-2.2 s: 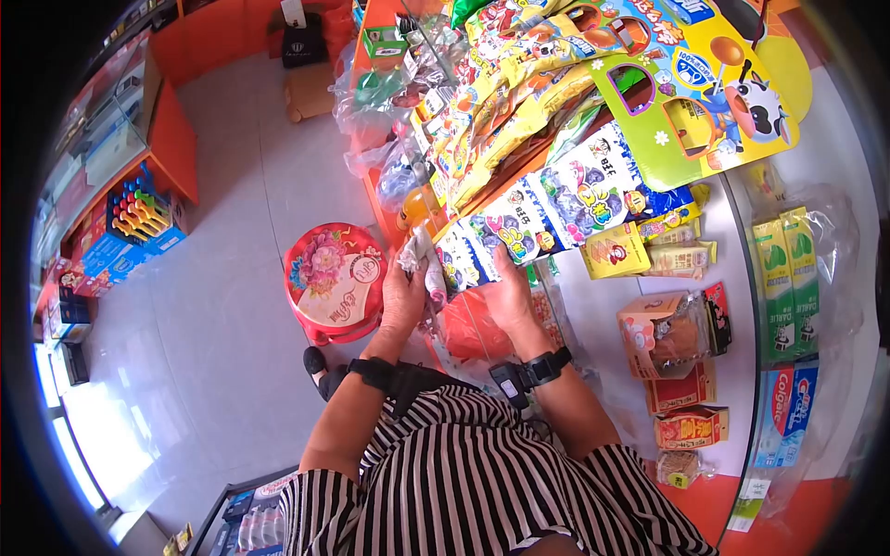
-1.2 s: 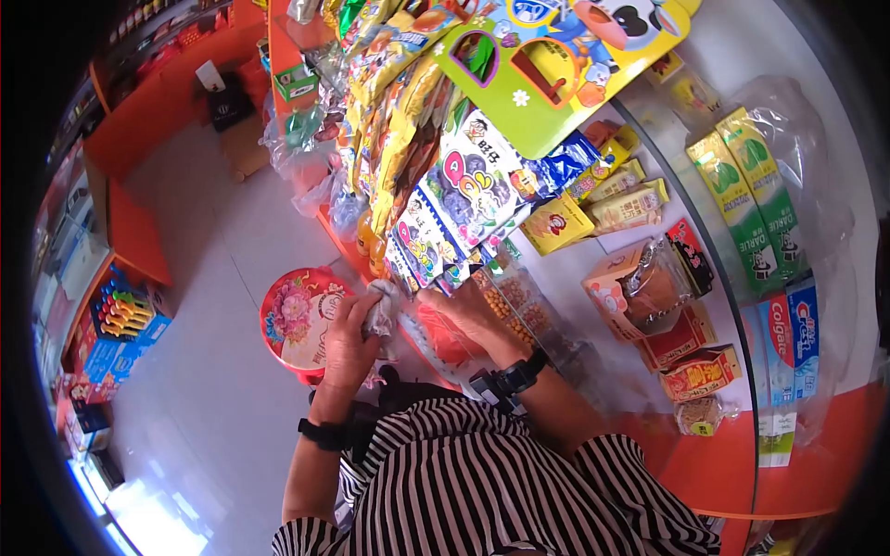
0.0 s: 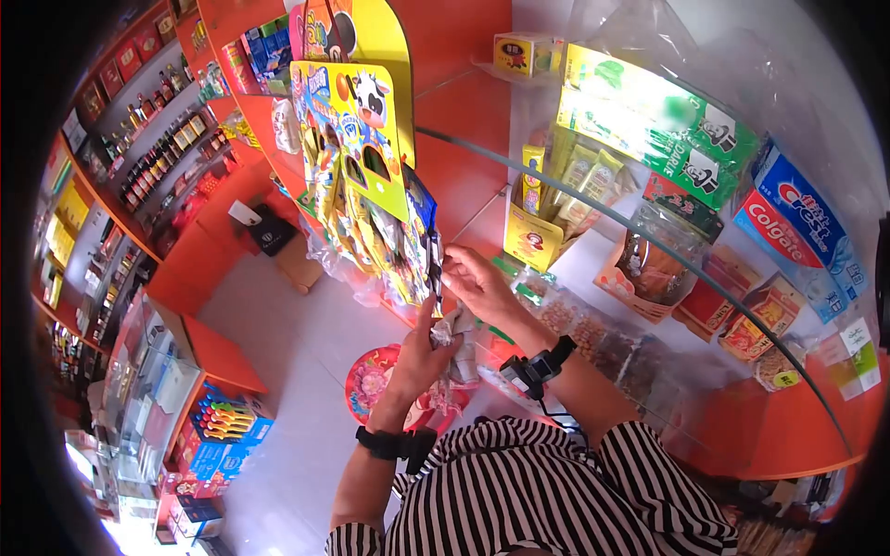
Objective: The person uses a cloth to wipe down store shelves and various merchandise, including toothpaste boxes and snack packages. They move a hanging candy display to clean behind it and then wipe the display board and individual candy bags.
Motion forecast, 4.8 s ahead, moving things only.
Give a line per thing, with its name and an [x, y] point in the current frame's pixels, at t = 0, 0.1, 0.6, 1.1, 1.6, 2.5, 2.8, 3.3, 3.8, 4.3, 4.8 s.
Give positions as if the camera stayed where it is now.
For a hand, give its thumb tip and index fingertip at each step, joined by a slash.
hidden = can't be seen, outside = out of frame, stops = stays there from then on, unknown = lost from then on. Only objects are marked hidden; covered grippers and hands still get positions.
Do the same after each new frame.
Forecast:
gray-white cleaning cloth: [448, 338] [445, 332] [444, 321] [423, 320] [439, 313] [456, 328] [446, 316] [419, 306] [441, 315] [407, 323] [417, 330]
strip of blueberry gummy candy bags: [431, 239] [429, 239] [431, 234] [419, 239] [456, 254] [426, 252] [425, 253] [402, 268] [404, 261] [384, 273] [403, 277]
left hand: [457, 341]/[430, 293] [458, 338]/[434, 291] [457, 328]/[425, 281] [432, 325]/[395, 277] [451, 324]/[433, 290] [452, 342]/[448, 312] [438, 326]/[429, 295] [420, 307]/[399, 288] [436, 335]/[426, 297] [412, 325]/[391, 304] [419, 341]/[401, 315]
right hand: [442, 279]/[440, 247] [437, 278]/[435, 246] [427, 272]/[438, 208] [402, 268]/[425, 196] [464, 264]/[448, 218] [449, 270]/[431, 259] [456, 281]/[432, 280] [437, 291]/[427, 286] [452, 278]/[427, 290] [427, 285]/[419, 287] [440, 280]/[416, 285]

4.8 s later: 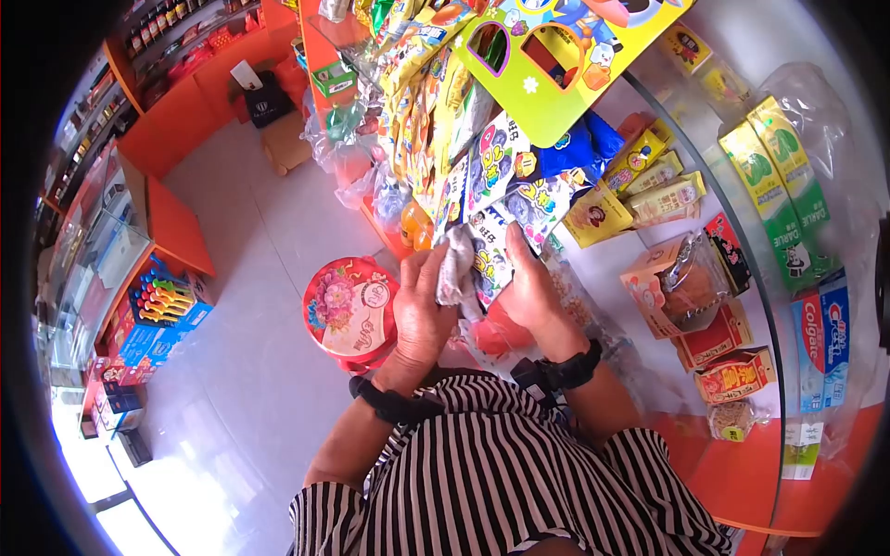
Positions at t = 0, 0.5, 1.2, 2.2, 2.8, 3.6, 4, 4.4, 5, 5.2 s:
gray-white cleaning cloth: [456, 270] [468, 291] [441, 278] [379, 303] [425, 284] [589, 194] [581, 174] [570, 163] [553, 134] [598, 113]
strip of blueberry gummy candy bags: [526, 215] [523, 216] [501, 225] [505, 221] [560, 177] [560, 177] [554, 158] [521, 166] [521, 171] [518, 162]
yellow cow display board with lollipop packs: [556, 39] [556, 39] [556, 39] [556, 39] [556, 39] [556, 39] [551, 15] outside outside outside
left hand: [451, 282]/[444, 246] [467, 314]/[456, 276] [442, 281]/[431, 251] [383, 304]/[372, 290] [428, 296]/[425, 242] [534, 203]/[499, 132] [575, 212]/[496, 113] [515, 155]/[486, 128] [503, 148]/[500, 124] [495, 149]/[491, 124]
right hand: [514, 223]/[473, 215] [523, 216]/[490, 201] [475, 248]/[450, 240] [488, 239]/[470, 226] [521, 319]/[520, 283] [604, 188]/[623, 152] [598, 157]/[590, 122] [588, 156]/[606, 123] [548, 169]/[571, 118] [584, 138]/[621, 94]

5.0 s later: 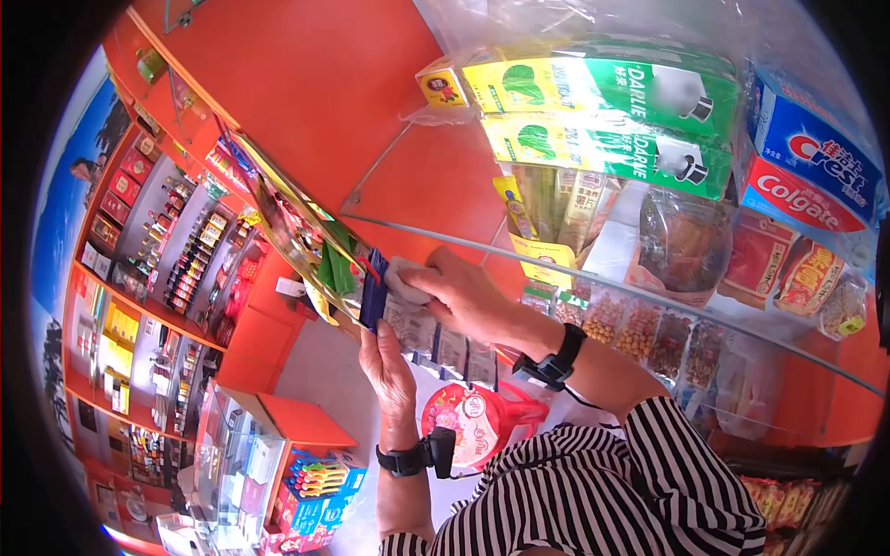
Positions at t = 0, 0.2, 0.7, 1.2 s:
gray-white cleaning cloth: [406, 284] [397, 261] [406, 299] [447, 326]
strip of blueberry gummy candy bags: [406, 322] [407, 314] [388, 295] [406, 305]
right hand: [431, 299]/[400, 269] [416, 274]/[389, 241] [433, 313]/[397, 292] [463, 336]/[436, 322]

